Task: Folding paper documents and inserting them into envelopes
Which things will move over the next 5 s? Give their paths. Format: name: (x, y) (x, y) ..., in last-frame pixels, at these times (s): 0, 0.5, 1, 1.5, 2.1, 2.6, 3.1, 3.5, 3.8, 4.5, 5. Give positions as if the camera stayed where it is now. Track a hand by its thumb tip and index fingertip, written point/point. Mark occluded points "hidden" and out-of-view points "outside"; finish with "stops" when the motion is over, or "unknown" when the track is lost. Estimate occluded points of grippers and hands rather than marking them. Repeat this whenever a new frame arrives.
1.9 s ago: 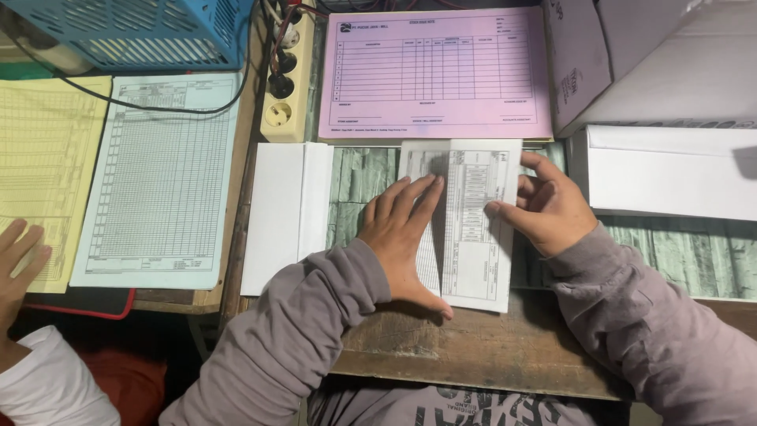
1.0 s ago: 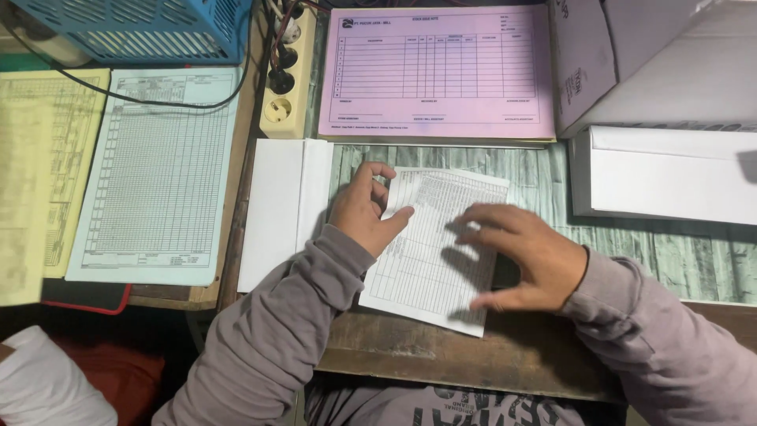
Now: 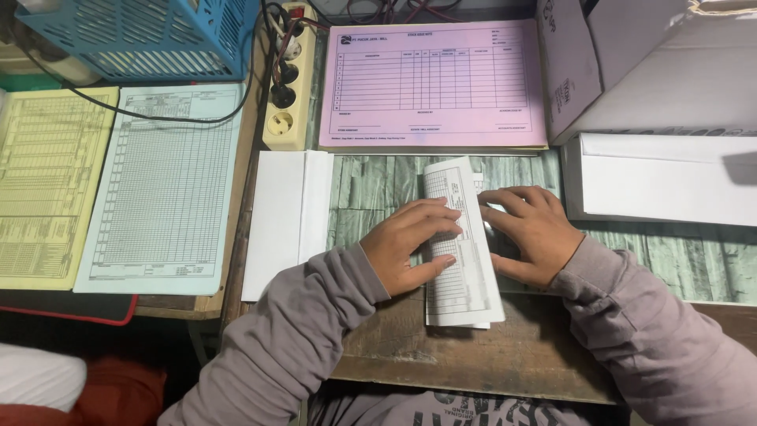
left hand: (452, 256)/(459, 232) (449, 277)/(457, 240) (448, 278)/(468, 237) (454, 281)/(471, 237) (454, 281)/(471, 238) (455, 283)/(472, 237) (457, 284)/(471, 233) (444, 312)/(443, 203) (439, 330)/(442, 201) (439, 330)/(439, 198) (439, 330)/(435, 194)
right hand: (484, 256)/(469, 214) (485, 249)/(478, 190) (486, 267)/(484, 179) (486, 268)/(481, 182) (483, 269)/(479, 184) (483, 269)/(486, 173) (459, 287)/(459, 194) (461, 289)/(460, 197) (461, 288)/(460, 195) (455, 294)/(429, 274) (450, 270)/(423, 231)

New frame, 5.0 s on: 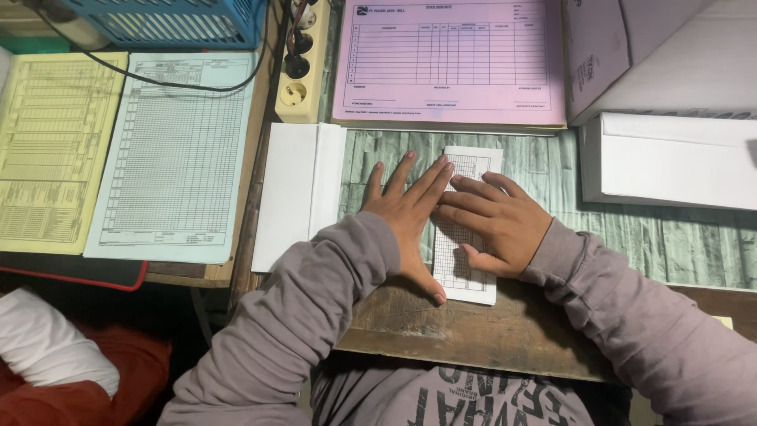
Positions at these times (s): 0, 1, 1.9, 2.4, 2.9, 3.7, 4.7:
white printed paper form: (468, 225) (468, 229) (480, 219) (482, 219) (484, 219) (473, 271) (473, 271)
white envelope: (683, 160) (683, 160) (715, 159) (709, 158) (686, 176) (500, 189) (478, 161)
left hand: (449, 303)/(450, 168) (433, 389)/(446, 298) (489, 250)/(486, 219) (490, 254)/(488, 222) (498, 253)/(501, 218) (473, 196)/(476, 181) (425, 173)/(425, 155)
right hand: (461, 245)/(435, 206) (462, 210)/(440, 161) (631, 215)/(635, 191) (654, 185)/(642, 172) (628, 189)/(637, 186) (536, 191)/(555, 132) (499, 205)/(512, 163)

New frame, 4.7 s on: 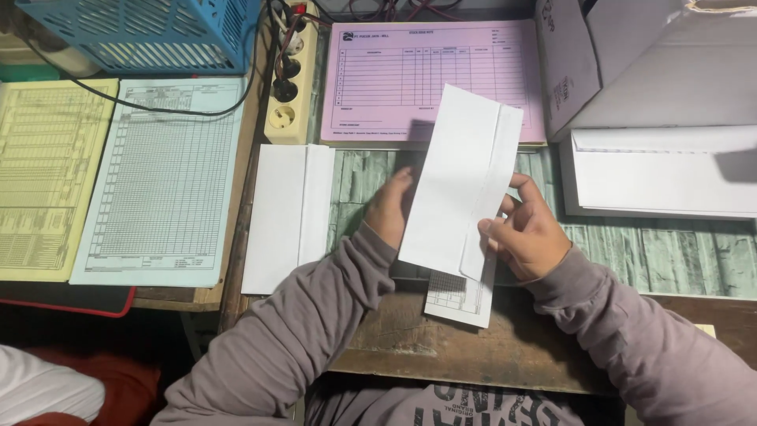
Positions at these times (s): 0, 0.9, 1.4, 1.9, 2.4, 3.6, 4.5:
white printed paper form: (464, 290) (464, 290) (464, 290) (464, 290) (481, 246) (496, 221) (521, 133)
white envelope: (461, 181) (463, 191) (466, 186) (464, 182) (451, 163) (417, 150) (406, 148)
left hand: (412, 193)/(410, 175) (468, 223)/(413, 174) (460, 253)/(402, 142) (453, 239)/(399, 139) (423, 222)/(386, 123) (407, 193)/(356, 120) (413, 190)/(351, 119)
right hand: (483, 224)/(494, 183) (493, 215)/(489, 191) (465, 235)/(467, 223) (454, 234)/(456, 212) (474, 228)/(475, 212) (507, 228)/(470, 218) (552, 197)/(486, 139)

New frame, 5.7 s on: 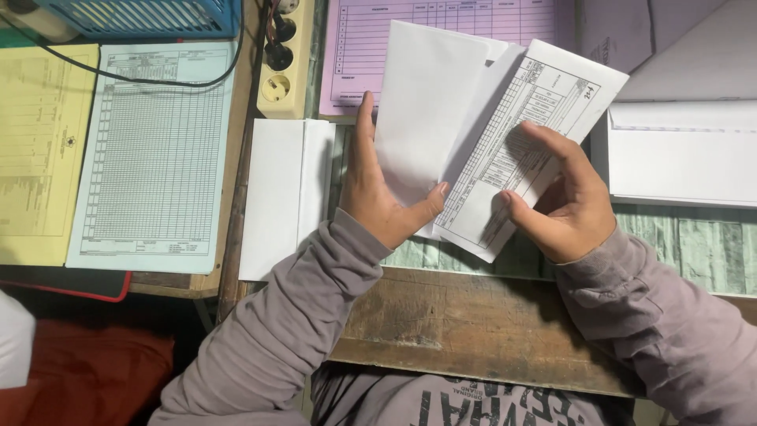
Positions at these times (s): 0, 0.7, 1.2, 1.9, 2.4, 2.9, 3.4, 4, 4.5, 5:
white printed paper form: (526, 151) (548, 146) (537, 156) (530, 166) (524, 170) (509, 163) hidden hidden hidden hidden
white envelope: (435, 124) (432, 119) (441, 119) (455, 134) (463, 138) (461, 155) (471, 168) (472, 176) (450, 165) (453, 175)
left hand: (443, 184)/(366, 97) (440, 187)/(363, 96) (445, 192)/(369, 98) (455, 205)/(379, 103) (462, 210)/(388, 106) (423, 163)/(417, 126) (457, 193)/(433, 134) (469, 205)/(433, 132) (436, 171)/(415, 133) (473, 231)/(397, 113)
right hand: (507, 192)/(529, 128) (512, 196)/(547, 128) (516, 195)/(526, 143) (517, 188)/(541, 118) (510, 192)/(533, 129) (517, 184)/(578, 89) (502, 186)/(512, 146) (494, 195)/(507, 156) (551, 157)/(520, 175) (489, 231)/(458, 193)

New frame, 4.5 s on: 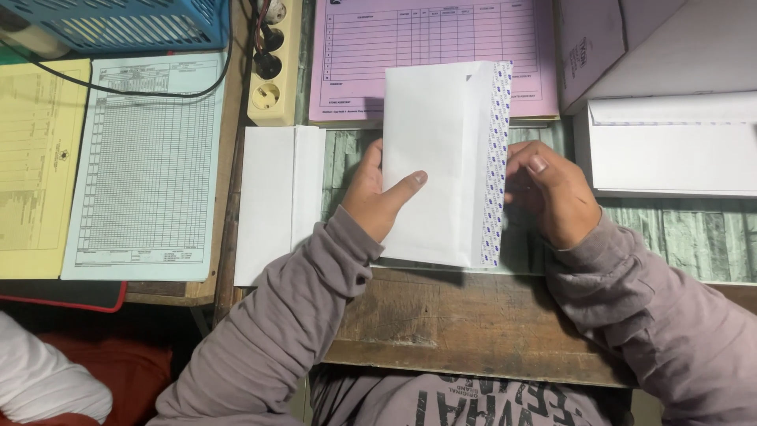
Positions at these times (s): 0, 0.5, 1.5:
white envelope: (438, 166) (439, 175) (293, 205)
left hand: (424, 172)/(403, 136) (461, 229)/(382, 117) (338, 211)/(269, 172)
right hand: (535, 155)/(507, 173) (476, 228)/(446, 193) (470, 236)/(443, 197)

